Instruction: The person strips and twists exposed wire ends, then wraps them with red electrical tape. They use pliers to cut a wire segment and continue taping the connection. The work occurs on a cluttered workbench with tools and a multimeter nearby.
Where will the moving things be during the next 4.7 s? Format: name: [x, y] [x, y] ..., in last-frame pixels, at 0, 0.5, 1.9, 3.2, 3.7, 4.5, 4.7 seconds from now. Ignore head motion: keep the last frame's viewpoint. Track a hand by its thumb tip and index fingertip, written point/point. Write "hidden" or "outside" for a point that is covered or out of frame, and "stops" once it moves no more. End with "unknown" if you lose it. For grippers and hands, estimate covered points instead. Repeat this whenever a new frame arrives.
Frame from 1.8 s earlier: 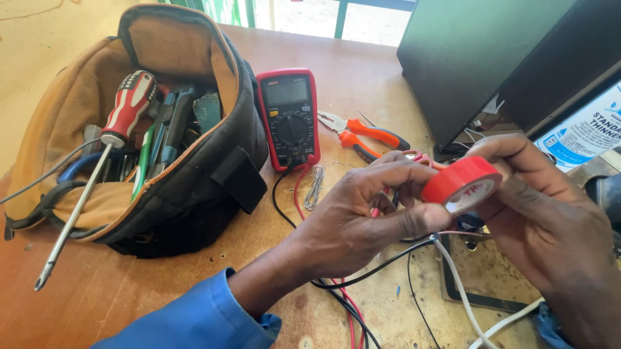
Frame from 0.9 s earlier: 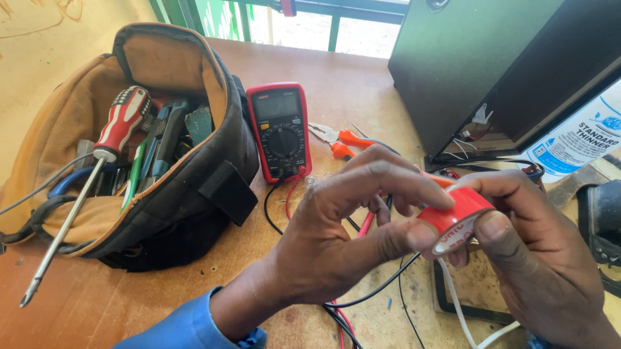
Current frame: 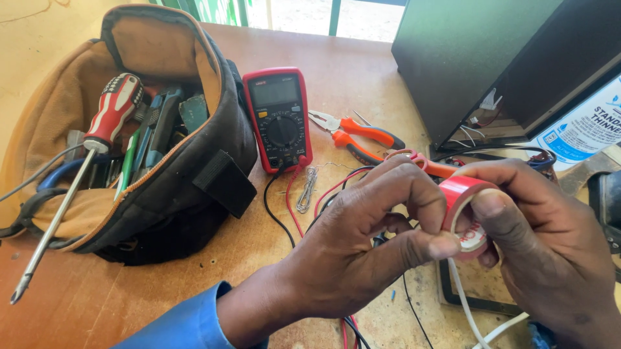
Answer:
red electrical tape roll: [468, 218] [468, 221] [472, 234] [476, 234] [481, 231] [453, 194] [465, 202]
left hand: [454, 243]/[427, 241] [458, 251]/[428, 235] [431, 217]/[427, 220] [436, 216]/[429, 228] [420, 232]/[419, 241] [419, 192]/[421, 193] [430, 192]/[425, 191]
right hand: [488, 196]/[458, 178] [487, 196]/[451, 185] [468, 196]/[432, 209] [468, 198]/[429, 213] [476, 188]/[438, 205] [459, 219]/[438, 192] [445, 236]/[477, 230]

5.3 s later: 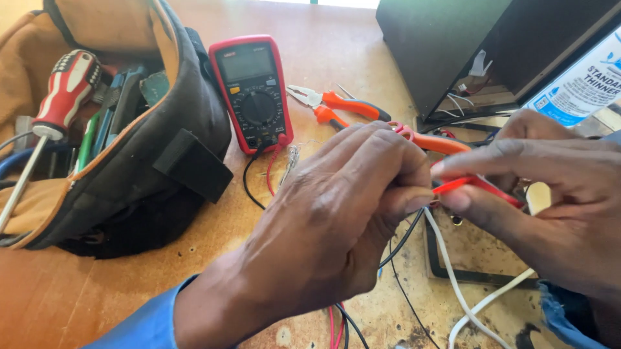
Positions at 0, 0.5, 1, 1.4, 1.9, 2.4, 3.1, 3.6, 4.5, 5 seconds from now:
red electrical tape roll: [480, 188] [482, 148] [495, 152] [482, 158] [458, 171] [446, 177] [455, 172] [479, 234] [439, 231] [438, 232]
white power cable: [447, 264] [447, 264] [474, 255] [470, 253] [464, 259] [465, 263] [462, 258] [454, 270] [461, 277] [466, 280]
black cable: [400, 244] [408, 235] [412, 188] [423, 185] [419, 190] [417, 186] [414, 189] [406, 164] hidden hidden
left hand: [412, 196]/[402, 202] [428, 247]/[416, 220] [403, 196]/[410, 194] [415, 191]/[410, 203] [420, 198]/[407, 213] [420, 193]/[423, 215] [411, 193]/[410, 218] [403, 167]/[403, 187] [415, 177]/[420, 174] [407, 190]/[424, 179]
right hand: [443, 186]/[437, 166] [457, 162]/[466, 125] [468, 170]/[476, 131] [453, 187]/[463, 146] [440, 198]/[444, 158] [429, 206]/[429, 166] [435, 210]/[440, 157] [456, 195]/[449, 196] [430, 185]/[423, 179] [428, 181]/[422, 195]

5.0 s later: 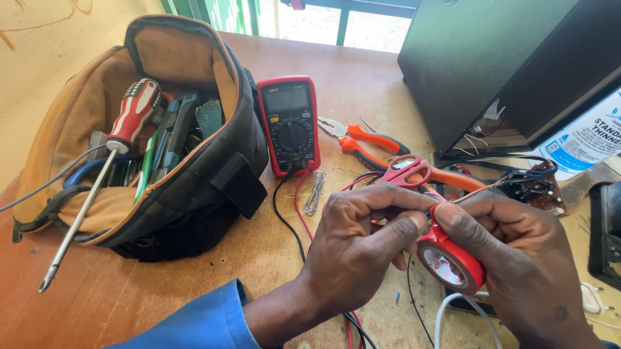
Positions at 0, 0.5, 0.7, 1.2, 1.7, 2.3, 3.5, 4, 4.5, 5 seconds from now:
red electrical tape roll: [450, 260] [446, 262] [416, 246] [420, 272] [416, 267] [432, 247] [488, 177] [451, 221] [445, 255] [438, 238]
white power cable: [477, 306] [476, 310] [475, 290] [469, 298] [475, 309] [483, 311] [470, 280] [502, 316] [522, 334] [501, 320]
black cable: hidden hidden hidden [386, 235] [402, 228] [421, 221] [387, 216] [397, 217] [404, 220] [410, 223]
left hand: [423, 218]/[439, 209] [425, 207]/[429, 210] [418, 201]/[425, 208] [432, 219]/[431, 237] [421, 223]/[435, 239] [418, 231]/[424, 220] [425, 211]/[437, 182] [424, 222]/[438, 200] [436, 238]/[465, 210] [427, 230]/[421, 187]
right hand: [442, 211]/[435, 224] [441, 225]/[433, 233] [450, 233]/[440, 202] [438, 242]/[434, 217] [445, 235]/[434, 212] [446, 228]/[445, 216] [454, 224]/[460, 191] [477, 227]/[469, 211] [465, 224]/[448, 229] [453, 230]/[451, 215]

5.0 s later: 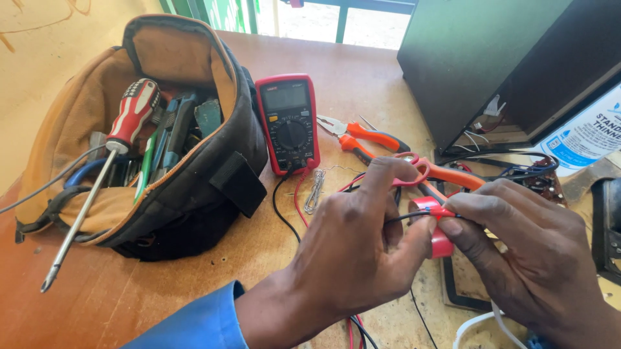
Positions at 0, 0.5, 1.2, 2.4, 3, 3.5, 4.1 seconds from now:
red electrical tape roll: [434, 231] [402, 183] [441, 239] [417, 190] [429, 191] [439, 244] [425, 238]
white power cable: [497, 312] [499, 323] [507, 324] [486, 299] [491, 295] [487, 303] [479, 294]
black cable: [406, 216] [394, 235] [406, 232] [402, 230] [398, 223] [380, 238] hidden
left hand: [422, 223]/[416, 180] [427, 188]/[425, 180] [463, 310]/[451, 193] [419, 189]/[415, 173] [437, 231]/[424, 155] [431, 219]/[438, 221] [421, 215]/[414, 210]
right hand: [449, 223]/[447, 208] [436, 232]/[433, 214] [450, 230]/[448, 229] [448, 214]/[457, 246] [452, 200]/[435, 230] [466, 205]/[465, 243] [438, 223]/[436, 209]

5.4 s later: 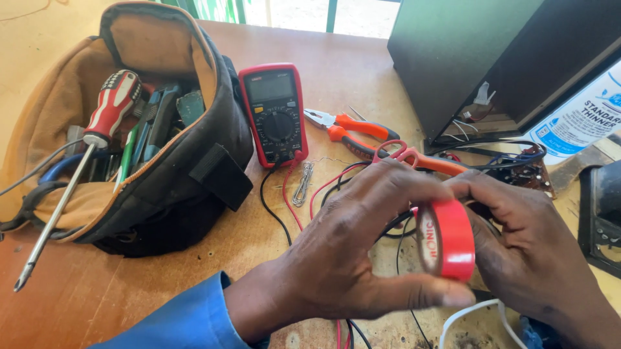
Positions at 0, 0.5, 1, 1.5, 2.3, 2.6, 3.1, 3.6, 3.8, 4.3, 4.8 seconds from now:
red electrical tape roll: [446, 241] [421, 242] [409, 234] [383, 201] [360, 208] [358, 211] [362, 213] [368, 223] [371, 223] [365, 217] [346, 230]
red-handled scissors: [396, 154] [396, 154] [396, 154] [396, 154] [420, 182] [447, 186] [457, 204] [435, 203] [441, 202] [437, 205] [486, 172]
white power cable: [503, 315] [479, 288] [464, 240] [447, 238] [420, 237] [420, 237] [418, 240] [423, 237] [422, 239] [422, 241] [413, 227]
left hand: [457, 306]/[449, 198] [411, 208]/[404, 215] [404, 194]/[394, 215] [392, 166]/[376, 182] [370, 161]/[360, 169] [370, 164]/[358, 172] [371, 163]/[361, 170] [375, 179]/[377, 187] [382, 180]/[368, 188] [383, 182]/[363, 192] [374, 169]/[354, 177]
right hand: [450, 205]/[429, 203] [429, 217]/[427, 202] [402, 239]/[403, 218] [454, 159]/[430, 152] [446, 186]/[421, 156] [488, 205]/[472, 162] [504, 230]/[490, 185] [480, 221]/[474, 183] [481, 219]/[478, 182] [473, 214]/[472, 193] [518, 197]/[519, 170]

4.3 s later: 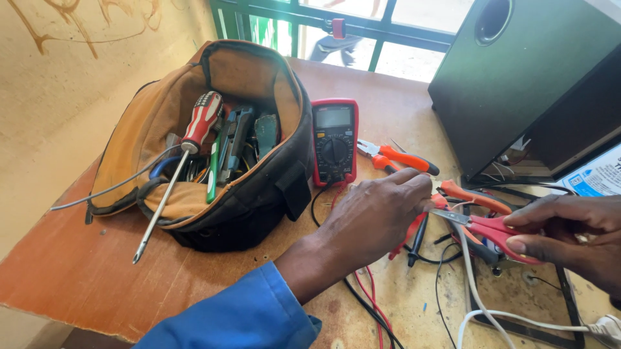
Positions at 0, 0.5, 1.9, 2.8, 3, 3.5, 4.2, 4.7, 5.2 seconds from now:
red electrical tape roll: [411, 231] [391, 242] hidden hidden hidden hidden hidden hidden hidden
red-handled scissors: [481, 226] [526, 203] [457, 189] stops
white power cable: [467, 257] [456, 245] [494, 278] [504, 292] [493, 283] [485, 295] [482, 299] [474, 302] [471, 312]
left hand: [431, 201]/[412, 208] [422, 189]/[400, 195] [445, 222]/[443, 218] [495, 240]/[480, 243] [476, 224]/[472, 237] [463, 234]/[458, 249] [469, 233]/[454, 257] [463, 237]/[459, 259] [467, 254]/[449, 271]
right hand: [508, 242]/[507, 223] [551, 232]/[552, 207] [506, 220]/[481, 193] [502, 217]/[483, 206] [497, 231]/[482, 210] [524, 208]/[524, 202] [481, 250]/[474, 242] [474, 247]/[476, 230] [479, 251]/[476, 255]

